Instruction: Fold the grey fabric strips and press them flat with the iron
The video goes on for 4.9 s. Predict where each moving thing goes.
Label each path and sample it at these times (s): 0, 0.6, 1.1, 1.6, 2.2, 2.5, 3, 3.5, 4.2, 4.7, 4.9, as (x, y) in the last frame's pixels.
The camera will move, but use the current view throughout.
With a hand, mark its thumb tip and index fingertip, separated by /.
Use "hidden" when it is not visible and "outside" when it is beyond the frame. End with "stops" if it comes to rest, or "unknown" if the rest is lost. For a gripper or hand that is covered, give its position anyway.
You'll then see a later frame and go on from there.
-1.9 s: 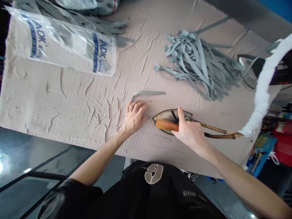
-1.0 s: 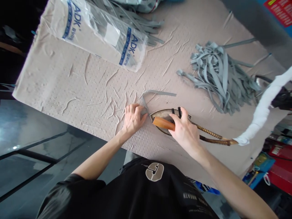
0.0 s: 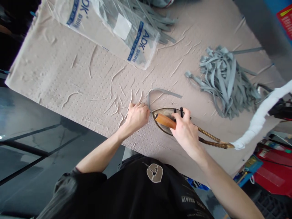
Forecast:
steam iron with wooden handle: (171, 122) (165, 112) (186, 130) (176, 126) (183, 129) (182, 129) (176, 125) (172, 123) (174, 125) (169, 122) (168, 121)
single grey fabric strip: (149, 101) (149, 99) (149, 102) (150, 98) (148, 102) (148, 101) (146, 100) (141, 101) stops
left hand: (148, 110)/(146, 116) (147, 111)/(145, 115) (146, 111)/(145, 116) (151, 112)/(152, 110) (154, 113)/(154, 116) (154, 113)/(153, 117) (151, 112)/(150, 115) (149, 113)/(148, 115) (149, 113)/(150, 115) (145, 113)/(148, 112) (144, 113)/(148, 110)
right hand: (172, 127)/(174, 116) (168, 112)/(171, 106) (189, 133)/(192, 119) (182, 129)/(179, 116) (187, 134)/(187, 123) (186, 133)/(185, 123) (181, 128)/(179, 115) (178, 126)/(175, 113) (180, 129)/(177, 115) (174, 123)/(171, 115) (173, 120)/(169, 117)

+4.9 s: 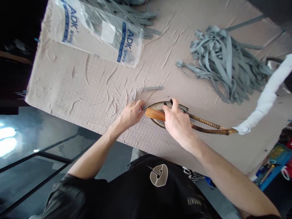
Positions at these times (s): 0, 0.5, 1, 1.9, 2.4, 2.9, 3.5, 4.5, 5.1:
steam iron with wooden handle: (164, 114) (188, 121) (204, 127) (200, 125) (193, 122) (174, 116) (171, 116) (165, 115) (227, 137)
single grey fabric strip: (136, 99) (143, 109) (143, 110) (146, 113) (143, 109) (146, 111) (145, 112) (141, 114) (150, 113)
left hand: (141, 110)/(144, 107) (141, 110)/(144, 108) (140, 112)/(144, 109) (171, 113)/(170, 114) (161, 111)/(160, 114) (146, 110)/(146, 113) (141, 110)/(141, 113) (138, 112)/(140, 112) (137, 112)/(140, 111)
right hand: (169, 112)/(165, 111) (195, 126)/(191, 117) (210, 132)/(210, 118) (207, 130)/(205, 115) (201, 127)/(195, 111) (182, 118)/(174, 106) (178, 117)/(171, 107) (173, 115)/(166, 112) (235, 138)/(236, 129)

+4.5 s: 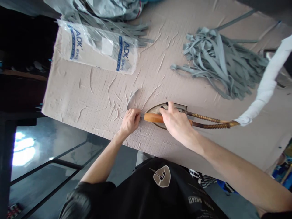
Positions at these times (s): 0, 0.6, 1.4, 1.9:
steam iron with wooden handle: (163, 116) (231, 134) (237, 136) (246, 138)
single grey fabric strip: (141, 117) (150, 115) (234, 53) hidden
left hand: (139, 115)/(141, 115) (137, 115)/(140, 113) (221, 45)/(227, 42) (234, 38)/(225, 40)
right hand: (171, 115)/(165, 113) (240, 135)/(240, 125) (241, 140)/(239, 131) (243, 141)/(240, 133)

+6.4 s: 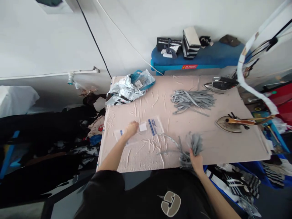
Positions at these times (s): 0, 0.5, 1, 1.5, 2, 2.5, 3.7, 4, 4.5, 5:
large pile of grey fabric strips: (193, 100) (193, 100) (198, 98) (194, 101) (190, 102) (190, 110) (143, 100) (136, 108) (133, 106) (131, 101)
small bundle of grey fabric strips: (192, 149) (186, 152) (197, 145) (197, 145) (200, 144) (198, 145) (197, 146) (195, 145) (194, 144) (192, 142)
clear ADK plastic bag: (139, 130) (133, 117) (136, 117) stops
left hand: (136, 126)/(138, 126) (154, 111)/(153, 105) (192, 93)/(187, 86) (189, 110)/(191, 97) (183, 106)/(180, 102) (192, 124)/(188, 108) (136, 102)/(136, 96) (125, 112)/(125, 106) (138, 123)/(140, 115) (138, 109)/(138, 104)
right hand: (189, 147)/(190, 153) (185, 161)/(184, 152) (194, 156)/(191, 151) (193, 156)/(190, 152) (195, 156)/(192, 151) (194, 155)/(193, 152) (193, 153)/(195, 152) stops

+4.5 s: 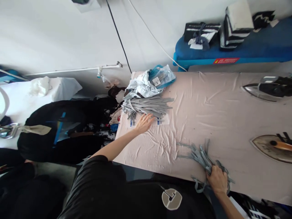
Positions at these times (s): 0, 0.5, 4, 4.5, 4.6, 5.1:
large pile of grey fabric strips: (146, 106) (144, 101) (147, 104) stops
small bundle of grey fabric strips: (210, 164) (208, 163) (137, 146) stops
left hand: (149, 123)/(153, 116) (151, 109)/(153, 103) outside/(191, 210) (204, 199)/(203, 192) unknown
right hand: (208, 169)/(210, 170) (208, 169)/(210, 170) outside outside outside outside

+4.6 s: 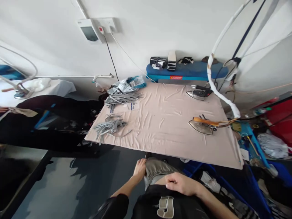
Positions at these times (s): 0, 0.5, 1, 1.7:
right hand: (166, 187)/(172, 188) (156, 175)/(163, 177) (154, 163)/(158, 173) (158, 164)/(162, 173)

